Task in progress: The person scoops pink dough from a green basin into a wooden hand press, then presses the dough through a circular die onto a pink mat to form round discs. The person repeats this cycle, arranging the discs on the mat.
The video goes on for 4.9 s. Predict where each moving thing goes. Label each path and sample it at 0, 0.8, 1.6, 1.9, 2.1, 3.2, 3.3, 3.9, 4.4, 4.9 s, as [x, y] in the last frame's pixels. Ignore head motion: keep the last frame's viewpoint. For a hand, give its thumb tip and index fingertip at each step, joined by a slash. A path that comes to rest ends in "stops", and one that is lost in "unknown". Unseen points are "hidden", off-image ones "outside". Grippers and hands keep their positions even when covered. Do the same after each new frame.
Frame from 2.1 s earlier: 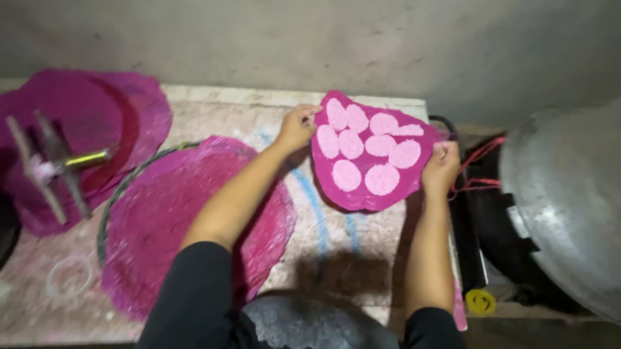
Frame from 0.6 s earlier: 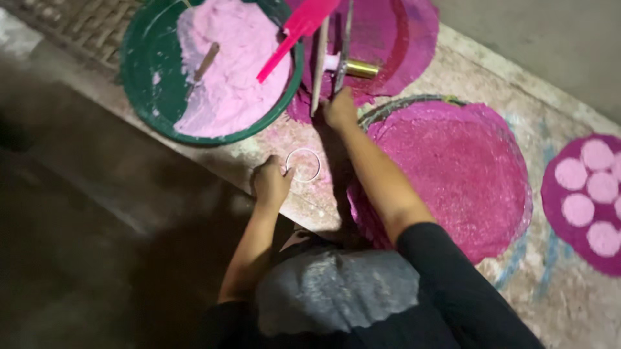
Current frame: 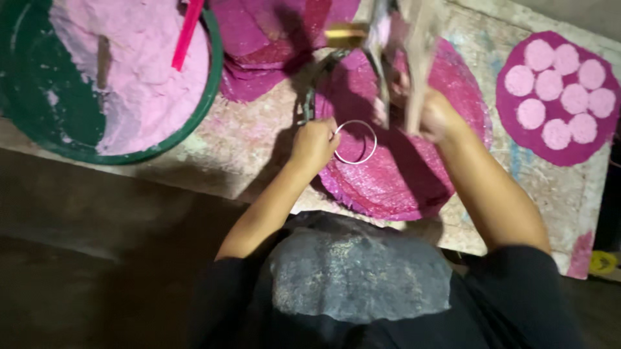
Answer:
wooden press handle with brass barrel: [374, 41] [384, 148] [376, 144] [364, 131] [351, 135] [401, 99] [431, 100] [450, 106] [417, 282] [289, 209]
wooden press handle with white plunger: [419, 53] [408, 112] [387, 122] [381, 113] [368, 119] [438, 100] [467, 105] [488, 112] [472, 305] [380, 176]
white ring mold: [355, 142] [355, 147] [355, 147] [355, 147] [355, 147] [355, 147] [355, 144] [361, 94] stops
left hand: [341, 133]/[335, 133] [317, 84]/[330, 67] [298, 73]/[312, 79] [294, 52]/[310, 63] [279, 55]/[297, 66] [356, 146]/[344, 91] [356, 170]/[349, 108] [408, 136]/[444, 56] [397, 265]/[397, 246] [280, 208]/[300, 189]
right hand: [400, 67]/[376, 85] [435, 133]/[430, 169] [409, 132]/[418, 159] [403, 127]/[404, 136] [390, 132]/[393, 151] [458, 141]/[424, 142] [479, 150]/[439, 142] [452, 167]/[455, 156] [481, 282]/[462, 242] [416, 123]/[411, 128]

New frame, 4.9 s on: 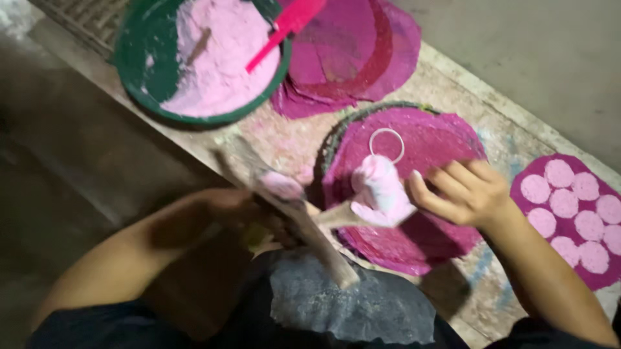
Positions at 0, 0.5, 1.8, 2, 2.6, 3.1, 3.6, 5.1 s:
wooden press handle with brass barrel: [286, 206] [232, 153] [146, 30] [144, 32] [129, 39] [104, 61] [156, 144] [135, 162]
wooden press handle with white plunger: [374, 204] [267, 100] outside outside outside outside [154, 64] [147, 80]
thin bamboo skewer: hidden outside outside outside outside outside outside [42, 111]
left hand: [279, 209]/[303, 202] [247, 170]/[252, 166] [153, 38]/[190, 6] [151, 39]/[188, 7] [139, 47]/[177, 12] [119, 74]/[159, 39] [165, 117]/[145, 96] [138, 120]/[94, 97]
right hand: [422, 179]/[417, 180] [287, 160]/[286, 103] [292, 110]/[289, 101] [267, 100]/[265, 89] [232, 131]/[208, 113] [268, 115]/[266, 112] [232, 2]/outside [157, 150]/[158, 148]

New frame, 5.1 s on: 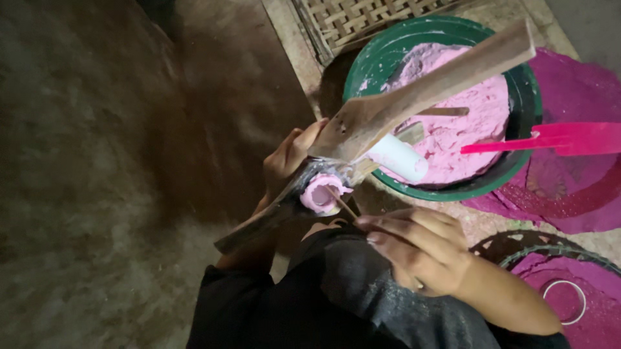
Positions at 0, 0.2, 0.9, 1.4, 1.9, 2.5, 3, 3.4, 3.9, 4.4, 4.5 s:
wooden press handle with brass barrel: [315, 194] [318, 195] [317, 193] [316, 193] [319, 192] [321, 192] [323, 192] [322, 193] [327, 189] [333, 192] [337, 197]
wooden press handle with white plunger: [369, 124] [372, 127] [374, 122] [372, 123] [376, 123] [379, 123] [384, 126] [383, 127] [388, 125] [404, 136] [413, 141]
thin bamboo skewer: [344, 207] [340, 207] [336, 202] [335, 202] [335, 199] [336, 198] [345, 202] [344, 203] [346, 199] [356, 206] [362, 216]
left hand: [334, 151]/[318, 122] [332, 150]/[323, 121] [334, 149]/[322, 120] [341, 152]/[322, 122] [343, 151]/[326, 122] [347, 152]/[332, 121] [348, 153]/[336, 120] [345, 154]/[334, 123] [346, 150]/[340, 120] [357, 156]/[355, 125] [361, 151]/[358, 121]
right hand: [373, 233]/[375, 232] [361, 242]/[362, 232] [345, 237]/[349, 224] [343, 230]/[350, 226] [350, 240]/[348, 225] [345, 227]/[353, 226] [362, 228]/[360, 220] [352, 230]/[356, 221] [352, 224]/[359, 222] [360, 228]/[367, 224] [365, 239]/[379, 245]

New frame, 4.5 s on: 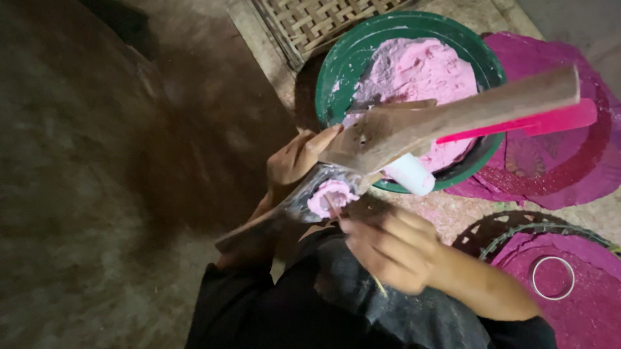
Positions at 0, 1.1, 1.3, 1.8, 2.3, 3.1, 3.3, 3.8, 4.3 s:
wooden press handle with brass barrel: [320, 199] [317, 192] [318, 191] [316, 191] [316, 191] [314, 191] [314, 192] [283, 131] [308, 115]
wooden press handle with white plunger: [388, 136] [379, 124] [378, 124] [379, 125] [379, 125] [378, 126] [380, 126] [290, 54] [330, 59]
thin bamboo skewer: [340, 215] [338, 210] [337, 210] [336, 208] [334, 208] [336, 208] [335, 208] [461, 193] [423, 165]
left hand: [339, 150]/[331, 122] [343, 150]/[330, 123] [341, 152]/[333, 124] [339, 149]/[331, 122] [338, 149]/[331, 121] [337, 148]/[331, 123] [338, 151]/[331, 122] [309, 138]/[312, 96] [321, 134]/[356, 95]
right hand: [348, 238]/[361, 242] [342, 228]/[348, 226] [342, 231]/[347, 224] [338, 225]/[347, 228] [337, 227]/[344, 223] [338, 227]/[345, 226] [339, 228]/[346, 228] [522, 214]/[524, 206] [462, 164]/[464, 166]

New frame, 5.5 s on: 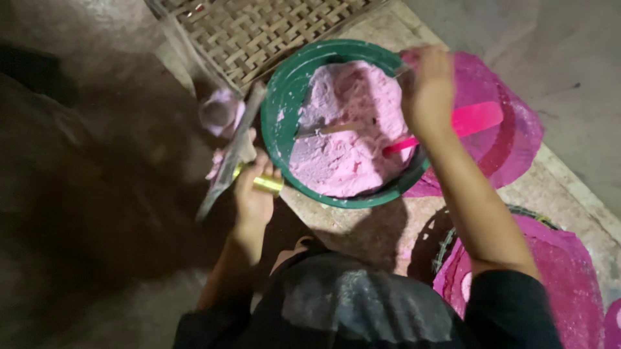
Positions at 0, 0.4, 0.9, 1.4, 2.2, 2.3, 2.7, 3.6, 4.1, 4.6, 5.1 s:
wooden press handle with brass barrel: [235, 163] [265, 145] [265, 147] [280, 136] [297, 158] [302, 157] [297, 163] [305, 123] [253, 72] [378, 219] [490, 277]
wooden press handle with white plunger: [219, 109] [256, 91] [252, 93] [294, 75] [354, 116] [365, 116] [364, 113] [324, 45] [268, 14] [532, 261] [578, 345]
flat wooden dough scoop stick: [332, 129] [322, 122] [313, 116] [375, 147] [366, 165] [350, 168] [362, 160] [377, 127] [341, 150] [345, 160] [349, 174]
left hand: [256, 168]/[252, 134] [297, 129]/[297, 126] [298, 126]/[293, 120] [307, 126]/[289, 100] [322, 162]/[328, 132] [334, 168]/[336, 130] [334, 157]/[338, 120] [330, 121]/[322, 84] [286, 83]/[284, 78] [388, 247]/[401, 232] [481, 310]/[498, 296]
right hand: [396, 79]/[399, 56] [334, 115]/[331, 109] [312, 120]/[317, 121] [408, 149]/[392, 142] [403, 179]/[392, 161] [365, 174]/[366, 163] [401, 179]/[396, 162] [383, 157]/[380, 134] [356, 174]/[347, 153] [543, 265]/[594, 192] outside

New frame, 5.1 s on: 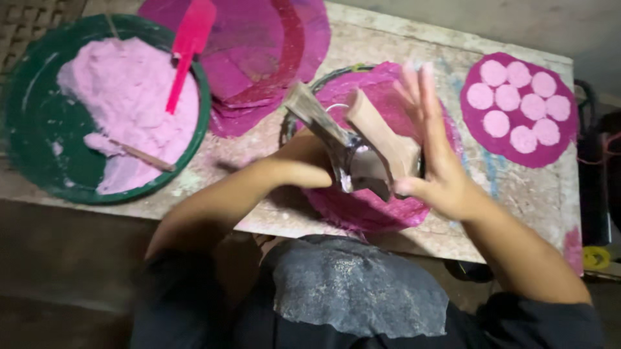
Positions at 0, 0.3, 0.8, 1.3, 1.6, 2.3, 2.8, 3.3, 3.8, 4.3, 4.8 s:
wooden press handle with brass barrel: [340, 145] [374, 150] [423, 162] [448, 171] [440, 173] [368, 172] [354, 170] [345, 148] [357, 152] [341, 137] [447, 159]
wooden press handle with white plunger: [390, 150] [420, 163] [463, 182] [490, 198] [481, 196] [399, 151] [375, 151] [367, 139] [379, 138] [372, 140] [493, 171]
white ring mold: [339, 114] [339, 114] [339, 114] [341, 152] [344, 159] [341, 158] [341, 158] [341, 158] [341, 158] [341, 158] [344, 165]
round tray with large pink mat: [374, 147] [374, 147] [369, 141] [376, 132] stops
left hand: [349, 176]/[358, 154] [347, 131]/[350, 98] [290, 156]/[271, 132] [341, 183]/[334, 132] [345, 189]/[337, 139] [313, 96]/[329, 94] [297, 102]/[312, 103] [298, 69]/[313, 78] [314, 80]/[328, 83] [314, 81]/[332, 85] [362, 179]/[355, 158]
right hand: [406, 193]/[412, 103] [416, 227]/[395, 183] [421, 233]/[414, 193] [437, 237]/[430, 199] [432, 239]/[425, 206] [428, 175]/[412, 204] [399, 167]/[399, 206] [388, 162]/[390, 187] [400, 159]/[404, 190] [393, 167]/[381, 164] [478, 212]/[451, 181]

